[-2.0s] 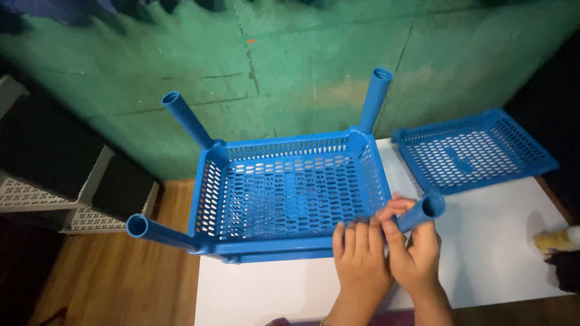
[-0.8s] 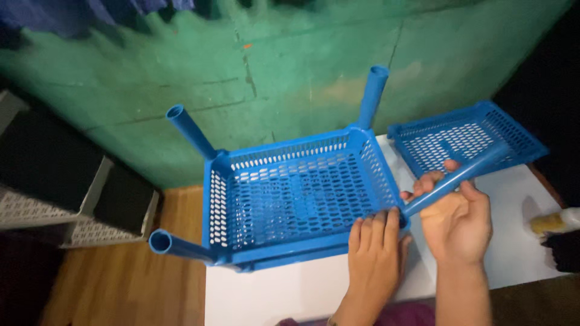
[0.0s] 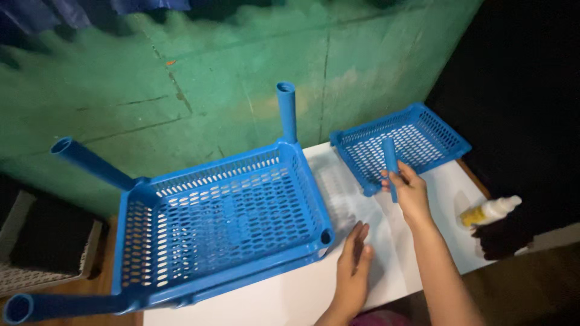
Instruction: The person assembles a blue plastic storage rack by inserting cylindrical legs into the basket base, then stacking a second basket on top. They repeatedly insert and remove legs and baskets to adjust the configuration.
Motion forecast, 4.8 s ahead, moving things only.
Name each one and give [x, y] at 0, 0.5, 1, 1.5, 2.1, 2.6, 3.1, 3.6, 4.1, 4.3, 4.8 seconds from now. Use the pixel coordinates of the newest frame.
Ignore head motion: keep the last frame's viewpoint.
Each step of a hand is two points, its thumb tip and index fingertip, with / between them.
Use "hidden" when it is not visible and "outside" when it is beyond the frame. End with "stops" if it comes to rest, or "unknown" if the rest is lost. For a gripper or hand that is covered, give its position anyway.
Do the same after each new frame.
blue plastic tube leg: [391, 169] [373, 187] stops
blue plastic tube leg: [63, 306] [63, 306] [63, 306] [63, 306] [63, 306] [94, 301] [111, 295] [120, 296] [126, 292] [128, 303] outside
blue perforated basket tray: [401, 148] [401, 144] [397, 171] [394, 174] stops
left hand: [371, 248]/[362, 225] [364, 242]/[354, 222] [379, 263]/[365, 233] [257, 313]/[250, 287] [103, 321]/[114, 293] [129, 310]/[125, 289] [145, 300]/[146, 292] [154, 297]/[149, 297] [160, 299]/[140, 293] [156, 299]/[148, 284] [158, 300]/[148, 290]
right hand: [390, 174]/[389, 162] [359, 192]/[368, 177] [359, 223]/[369, 201] [386, 247]/[355, 224] [116, 317]/[106, 275] [107, 324]/[106, 299] [111, 320]/[123, 295] [110, 320]/[122, 303] [86, 318]/[117, 321] outside outside

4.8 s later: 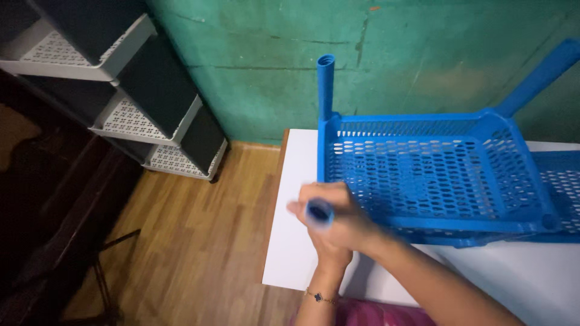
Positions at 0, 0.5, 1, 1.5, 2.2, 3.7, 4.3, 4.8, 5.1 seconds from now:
blue plastic tube leg: [320, 216] [567, 223] outside [573, 206] stops
blue plastic tube leg: [540, 79] [540, 79] [540, 79] [540, 79] [514, 85] outside [571, 221] stops
left hand: [340, 211]/[327, 200] [342, 220]/[314, 215] [478, 285]/[476, 263] [481, 280]/[481, 268] [507, 141]/[488, 115] [505, 143]/[481, 109] [499, 199]/[492, 166] [437, 186]/[431, 164] [393, 191]/[391, 166]
right hand: [297, 201]/[312, 205] outside/[536, 193] outside outside [529, 81]/[495, 82] outside/[577, 105] outside outside outside/[542, 175]

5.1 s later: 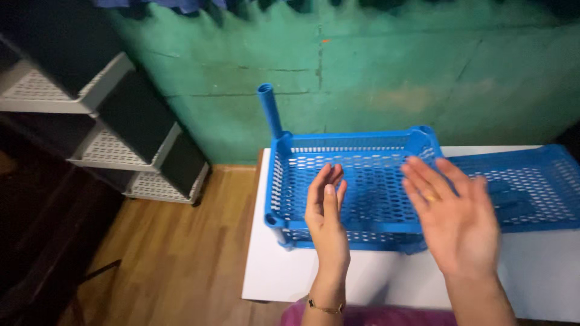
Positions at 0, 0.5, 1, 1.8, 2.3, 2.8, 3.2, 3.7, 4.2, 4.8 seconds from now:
blue plastic tube leg: [271, 111] [271, 111] [260, 124] [263, 126] [263, 122] [265, 123] [269, 121] [270, 117] [312, 108] [526, 216]
blue stacked basket rack: [358, 184] [358, 184] [358, 185] [365, 186] [365, 185] [367, 187] [369, 186] [371, 188] [364, 187] [364, 187]
left hand: [326, 187]/[327, 167] [244, 179]/[252, 168] [267, 171]/[253, 149] [272, 174]/[268, 155] [274, 173]/[270, 155] [276, 172]/[272, 158] [277, 173]/[273, 153] [276, 172]/[274, 153] [272, 169]/[268, 154] [294, 257]/[295, 237]
right hand: [485, 175]/[437, 161] [301, 91]/[294, 86] [253, 136]/[260, 130] [243, 128]/[261, 141] [244, 129]/[262, 142] [246, 131]/[264, 145] [254, 123]/[269, 141] [257, 120]/[268, 135] [295, 101]/[298, 108] [546, 201]/[524, 203]

